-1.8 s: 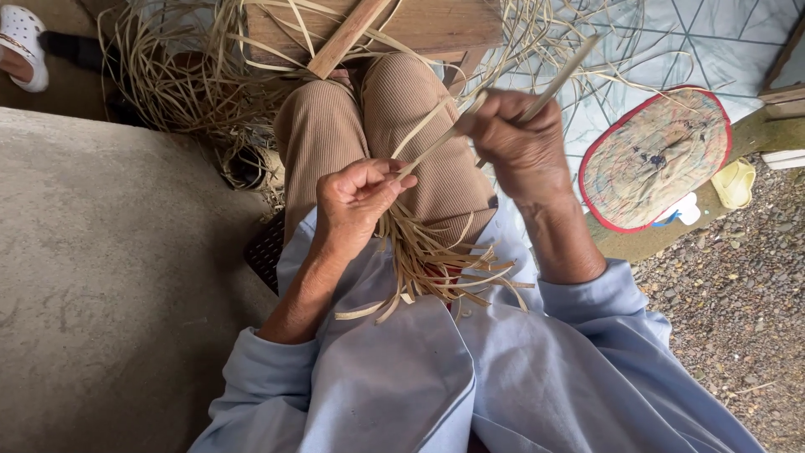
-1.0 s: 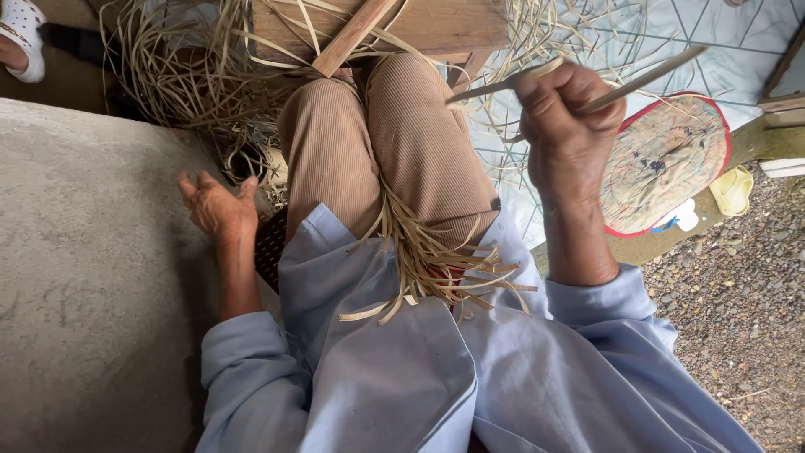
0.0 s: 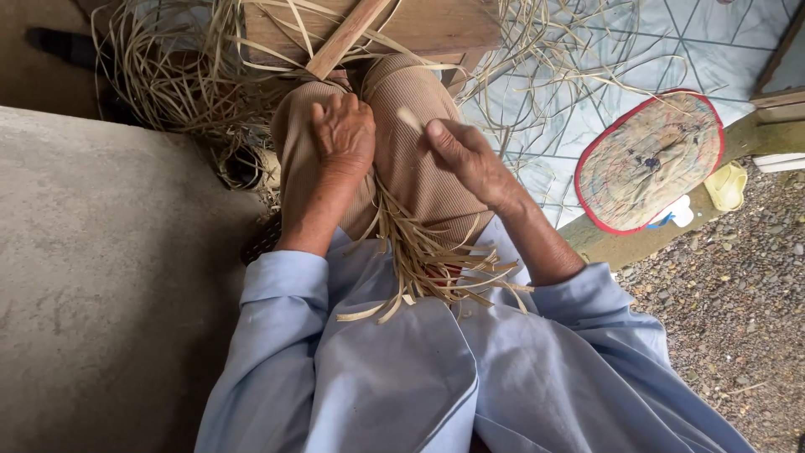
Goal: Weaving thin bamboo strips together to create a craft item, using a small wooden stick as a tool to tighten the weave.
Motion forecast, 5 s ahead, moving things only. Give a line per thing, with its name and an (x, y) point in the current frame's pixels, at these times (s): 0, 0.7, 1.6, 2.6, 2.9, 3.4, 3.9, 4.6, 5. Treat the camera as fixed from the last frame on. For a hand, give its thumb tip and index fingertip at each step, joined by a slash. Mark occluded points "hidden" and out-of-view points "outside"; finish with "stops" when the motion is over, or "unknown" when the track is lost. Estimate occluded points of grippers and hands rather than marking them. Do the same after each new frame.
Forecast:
thin bamboo strip: (415, 125) (424, 129) (409, 142) (413, 207) (409, 213) (406, 209) stops
left hand: (361, 121)/(362, 113) (373, 171)/(370, 172) (380, 181)/(376, 180) (412, 214)/(413, 209) (410, 217)/(408, 214) (407, 216)/(406, 213) (408, 216)/(405, 211) stops
right hand: (431, 125)/(417, 151) (428, 122)/(403, 146) (415, 156)/(418, 145) (413, 206)/(409, 196) (413, 220)/(410, 202) (409, 214)/(407, 199) (410, 216)/(408, 202) (408, 214)/(405, 197) (408, 210)/(406, 195)

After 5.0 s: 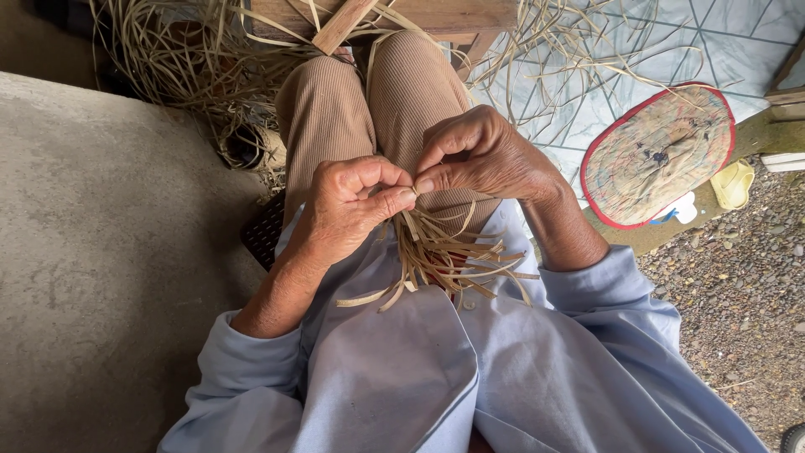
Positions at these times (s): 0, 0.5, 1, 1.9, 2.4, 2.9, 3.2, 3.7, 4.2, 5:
thin bamboo strip: (414, 191) (412, 194) (403, 167) (410, 168) (416, 162) (415, 157) (413, 160) stops
left hand: (417, 194)/(416, 193) (418, 195)/(417, 193) (399, 171)/(398, 164) (401, 175)/(404, 170) (403, 182)/(403, 178) (407, 157)/(403, 160) (404, 160)/(405, 159) (407, 166)/(406, 163) (402, 164)/(403, 156) (400, 165)/(403, 159)
right hand: (417, 194)/(415, 179) (415, 199)/(413, 183) (405, 179)/(405, 159) (407, 167)/(406, 159) (425, 152)/(424, 148) (423, 160)/(421, 152) (416, 163)/(416, 161) (415, 160)/(416, 163) (414, 165)/(414, 163) (412, 167)/(413, 165)

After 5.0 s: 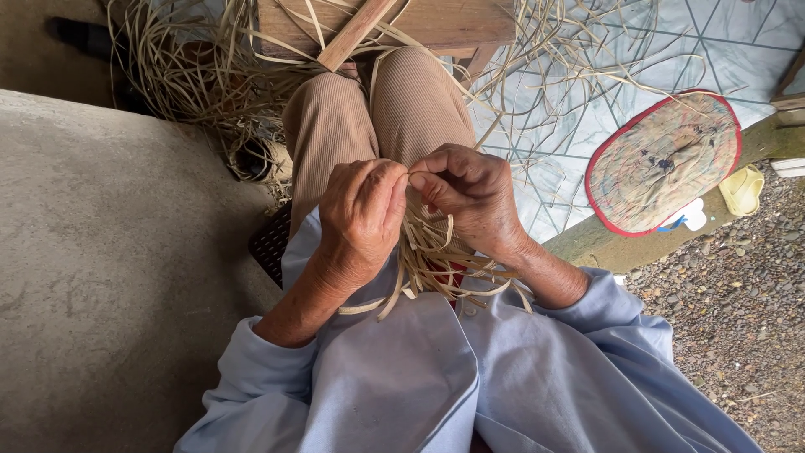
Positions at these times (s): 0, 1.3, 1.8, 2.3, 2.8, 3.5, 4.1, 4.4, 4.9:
thin bamboo strip: (409, 172) (405, 174) (408, 175) (403, 177) (405, 177) (416, 171) (429, 171) (435, 142) (435, 156)
left hand: (400, 176)/(402, 170) (392, 178)/(398, 179) (395, 174)/(400, 177) (391, 174)/(396, 179) (379, 164)/(393, 168) (406, 178)/(413, 186) (426, 181)/(426, 187) (410, 184)/(406, 197) (431, 179)/(421, 178)
right hand: (412, 178)/(412, 175) (407, 179)/(408, 177) (410, 177)/(412, 173) (405, 181)/(405, 175) (419, 173)/(414, 168) (426, 162)/(422, 160) (426, 164)/(424, 163) (470, 132)/(463, 108) (429, 160)/(435, 168)

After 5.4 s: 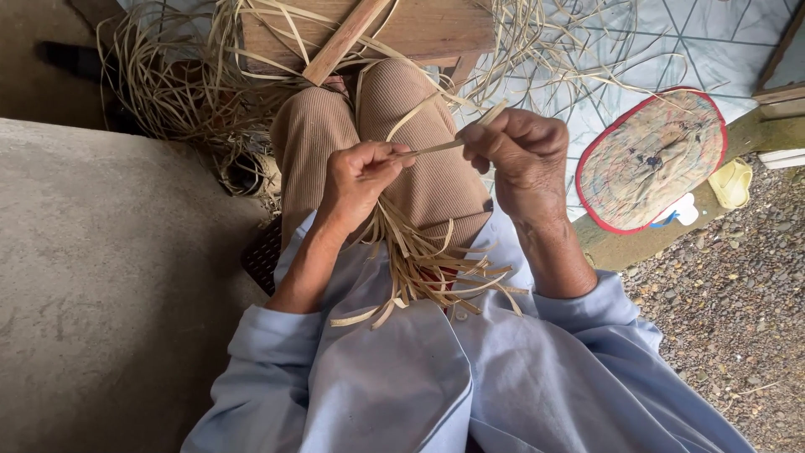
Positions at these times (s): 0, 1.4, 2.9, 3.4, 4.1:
thin bamboo strip: (440, 147) (368, 179) (379, 197) hidden hidden
left hand: (406, 163)/(402, 170) (315, 152)/(343, 155) (350, 160)/(357, 169) (374, 173)/(369, 162) (377, 162)/(371, 162)
right hand: (463, 132)/(469, 145) (380, 186)/(366, 185) (386, 225)/(405, 231) (385, 233)/(392, 234) (381, 232)/(389, 233)

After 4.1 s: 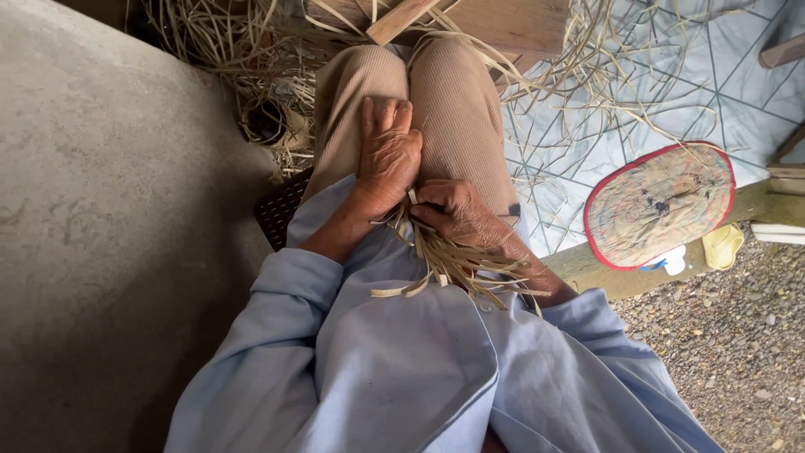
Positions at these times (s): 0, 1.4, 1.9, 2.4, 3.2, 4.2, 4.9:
flat wooden stick: (401, 18) outside outside outside outside outside (193, 2)
bunch of long bamboo strips: hidden (462, 40) (462, 40) (462, 40) outside (381, 60) (391, 63)
left hand: (418, 140)/(411, 138) (390, 5)/(400, 22) (405, 2)/outside outside outside outside (275, 6)/(278, 17)
right hand: (412, 209)/(420, 213) (406, 205)/(427, 214) (409, 205)/(429, 215) (407, 204)/(429, 214) (429, 199)/(412, 176) (512, 108)/(509, 114) (629, 122)/(622, 126)

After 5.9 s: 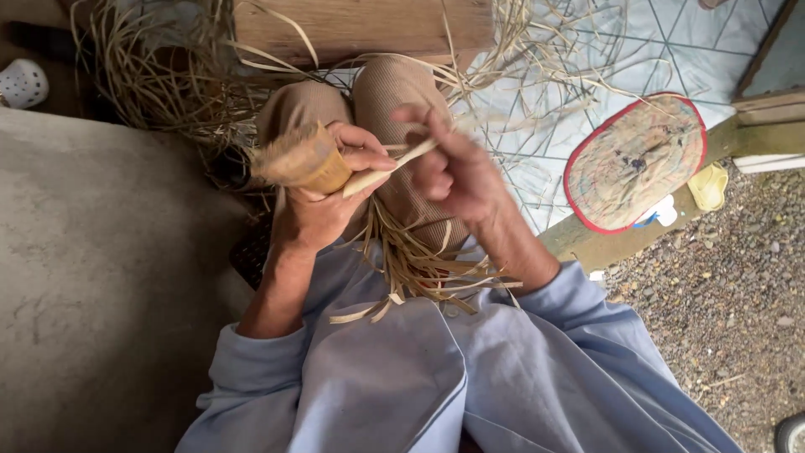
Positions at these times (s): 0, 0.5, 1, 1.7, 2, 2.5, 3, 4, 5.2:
flat wooden stick: (306, 161) (389, 118) (246, 83) (218, 62) (214, 71) (229, 64) (215, 120) (190, 140) (113, 81)
bunch of long bamboo strips: (387, 167) (487, 140) (351, 113) (293, 70) (285, 88) (264, 71) (250, 130) (385, 117) (366, 119)
pale flat bamboo strip: hidden hidden (381, 190) (371, 160) (390, 138) (395, 137) (411, 118) hidden hidden
left hand: (392, 171)/(392, 161) (397, 159)/(380, 171) (319, 116)/(330, 122) (278, 99)/(290, 110) (236, 120)/(232, 124) (257, 105)/(254, 110) (246, 163)/(231, 154) (274, 151)/(282, 145) (211, 114)/(162, 102)
right hand: (435, 120)/(395, 114) (431, 156)/(421, 171) (393, 201)/(384, 176) (408, 168)/(407, 170) (423, 160)/(419, 168) (425, 161)/(418, 158) (439, 147)/(430, 142) (458, 311)/(400, 308) (403, 138)/(401, 143)

